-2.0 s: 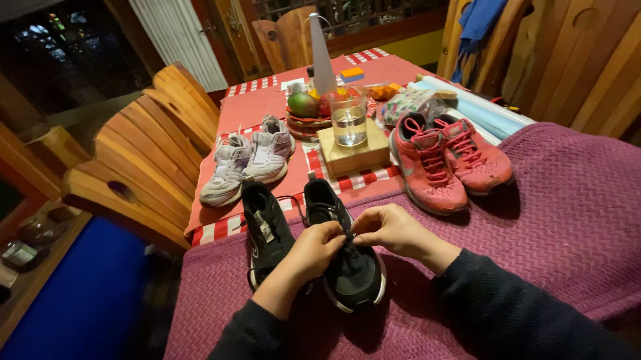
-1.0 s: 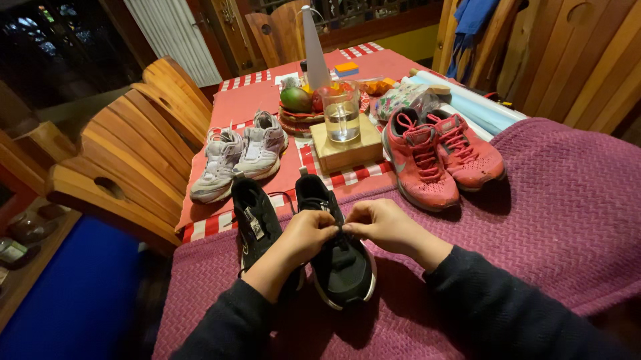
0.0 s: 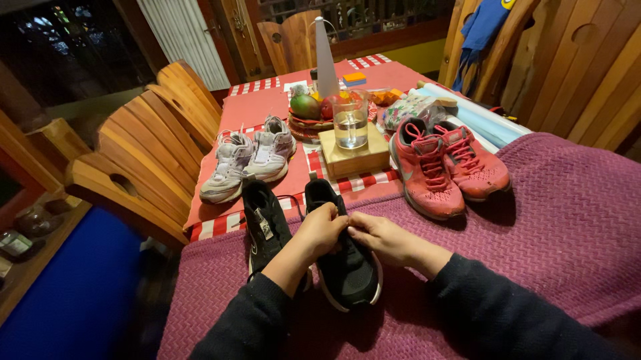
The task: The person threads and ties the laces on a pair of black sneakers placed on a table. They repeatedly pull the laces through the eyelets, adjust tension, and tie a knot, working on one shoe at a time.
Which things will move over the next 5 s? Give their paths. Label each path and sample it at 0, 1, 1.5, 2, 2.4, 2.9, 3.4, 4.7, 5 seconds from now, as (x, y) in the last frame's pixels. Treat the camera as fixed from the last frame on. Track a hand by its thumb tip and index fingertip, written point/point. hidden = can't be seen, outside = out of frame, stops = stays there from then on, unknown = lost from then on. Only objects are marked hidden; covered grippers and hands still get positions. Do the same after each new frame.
black shoelace: (347, 236) (347, 235) (359, 214) (355, 231) (341, 240) (377, 212) (378, 211) (327, 238) (291, 239)
left hand: (348, 218)/(338, 224) (341, 225)/(337, 229) (341, 221)/(335, 228) (297, 189)/(309, 197) (328, 220)/(322, 201) (324, 220)/(321, 204) (323, 220)/(320, 202) (295, 214)/(299, 199) (206, 232)/(200, 210)
right hand: (348, 231)/(345, 230) (349, 231)/(356, 236) (393, 177)/(391, 187) (453, 147)/(462, 149) (351, 233)/(358, 239) (453, 150)/(448, 154) (456, 145)/(450, 151) (357, 217)/(346, 224) (354, 226)/(349, 225)

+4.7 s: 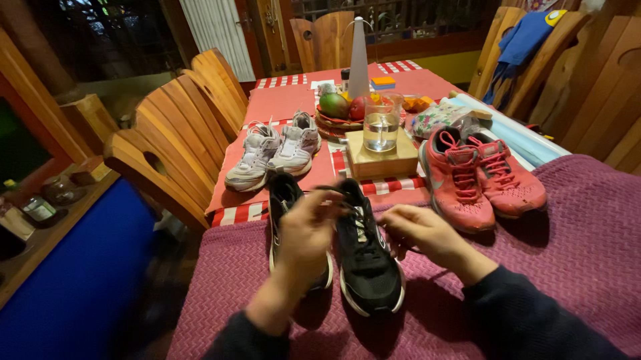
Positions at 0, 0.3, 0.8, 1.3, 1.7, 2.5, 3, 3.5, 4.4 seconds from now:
black sneaker: (366, 252) (366, 252) (367, 251) (365, 251) (365, 252) (357, 245) (353, 239) (356, 237) (363, 248)
black shoelace: (363, 235) (323, 232) (311, 246) (328, 245) (360, 245) (304, 260) (281, 262) (270, 262) (353, 252)
left hand: (336, 207)/(342, 193) (243, 216)/(239, 193) (169, 245)/(198, 244) (254, 248)/(249, 238) (347, 240)/(341, 235) (233, 287)/(237, 288) (157, 291)/(153, 290) (111, 299)/(78, 300) (339, 230)/(338, 233)
right hand: (392, 218)/(379, 224) (386, 227)/(380, 226) (375, 240)/(365, 229) (371, 238)/(365, 231) (371, 237)/(367, 228) (360, 248)/(356, 241) (359, 245)/(353, 237) (363, 246)/(356, 239) (384, 219)/(379, 203)

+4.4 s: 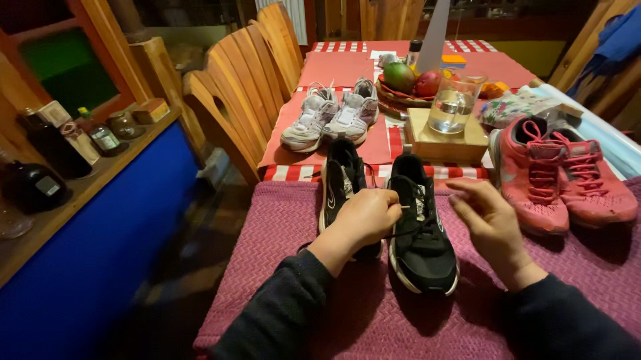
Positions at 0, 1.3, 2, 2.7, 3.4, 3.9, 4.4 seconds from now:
black shoelace: (407, 231) (412, 223) (410, 219) (407, 220) (412, 221) (416, 223) (425, 201)
left hand: (397, 206)/(392, 209) (405, 213)/(401, 213) (401, 210)/(395, 213) (403, 212)/(397, 216) (410, 215)/(402, 211) (414, 203)/(413, 201) (409, 200)/(406, 201)
right hand: (450, 203)/(448, 185) (421, 224)/(413, 213) (417, 223)/(412, 211) (419, 223)/(410, 211) (417, 221)/(414, 215) (417, 221)/(413, 212) (464, 193)/(459, 193)

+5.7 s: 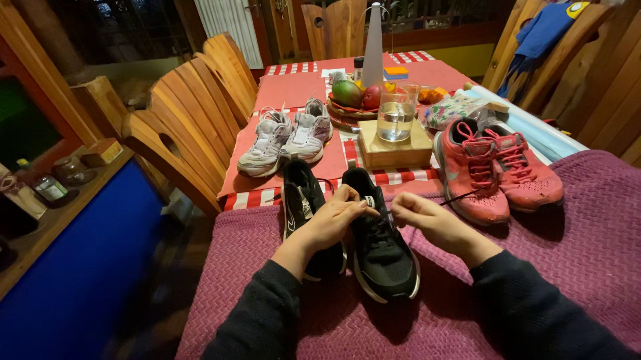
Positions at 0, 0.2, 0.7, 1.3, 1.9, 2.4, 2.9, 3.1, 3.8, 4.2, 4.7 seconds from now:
black shoelace: (383, 224) (388, 206) (395, 204) (395, 204) (385, 201) (383, 224) (376, 224) (378, 224) (380, 220) (375, 209) (375, 214)
left hand: (364, 207)/(375, 215) (363, 202)/(374, 211) (370, 221)/(377, 215) (363, 207)/(366, 201) (371, 223)/(374, 203) (371, 223)/(363, 188) (369, 215)/(362, 193) (369, 214)/(362, 192) (366, 206)/(363, 191) stops
right hand: (395, 210)/(390, 217) (415, 191)/(408, 196) (434, 176)/(427, 182) (430, 180)/(425, 187) (405, 155)/(406, 165) (382, 177)/(389, 176) (377, 203)/(371, 191) (384, 203)/(378, 189) (384, 213)/(381, 204) (372, 212)/(370, 197) (374, 203)/(380, 199)

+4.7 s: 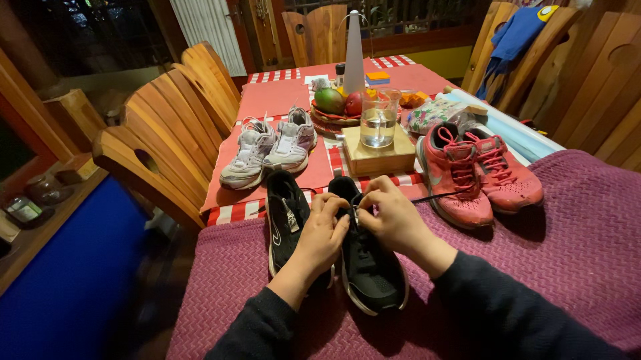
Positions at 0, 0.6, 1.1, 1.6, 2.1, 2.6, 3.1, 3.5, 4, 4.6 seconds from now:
black shoelace: (360, 226) (367, 230) (399, 211) (404, 223) (406, 243) (372, 236) (367, 237) (364, 243) (376, 232) (375, 237)
left hand: (348, 218)/(347, 204) (358, 225)/(356, 214) (356, 223)/(355, 214) (362, 237)/(362, 228) (324, 203)/(317, 184) (357, 232)/(360, 207) (355, 217)/(349, 211) (357, 218)/(348, 205) (352, 210)/(351, 202) (351, 223)/(355, 203)
right hand: (358, 215)/(363, 210) (374, 193)/(370, 185) (511, 136)/(509, 137) (522, 138)/(528, 131) (411, 178)/(401, 165) (376, 226)/(364, 214) (367, 224)/(364, 210) (367, 223)/(366, 214) (381, 199)/(372, 190) (382, 221)/(369, 211)

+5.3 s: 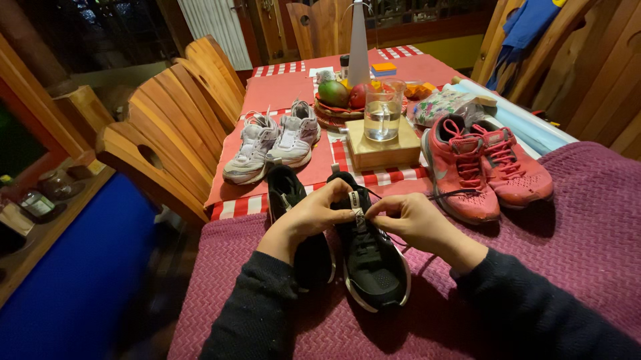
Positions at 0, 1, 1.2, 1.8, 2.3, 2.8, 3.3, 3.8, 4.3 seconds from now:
black shoelace: (369, 229) (365, 229) (366, 227) (367, 228) (365, 230) (362, 229) (362, 226) (344, 217) (344, 218)
left hand: (357, 215)/(357, 197) (356, 215)/(357, 198) (355, 213)/(357, 196) (356, 213)/(359, 196) (355, 215)/(357, 199) (346, 211)/(344, 206) (351, 223)/(353, 218) (300, 174)/(297, 172) (166, 174)/(175, 170)
right hand: (374, 222)/(368, 220) (368, 224)/(366, 217) (368, 223)/(365, 215) (368, 222)/(362, 221) (365, 220)/(359, 222) (365, 219)/(358, 220) (367, 218)/(360, 219) (371, 206)/(365, 224) (392, 186)/(382, 201)

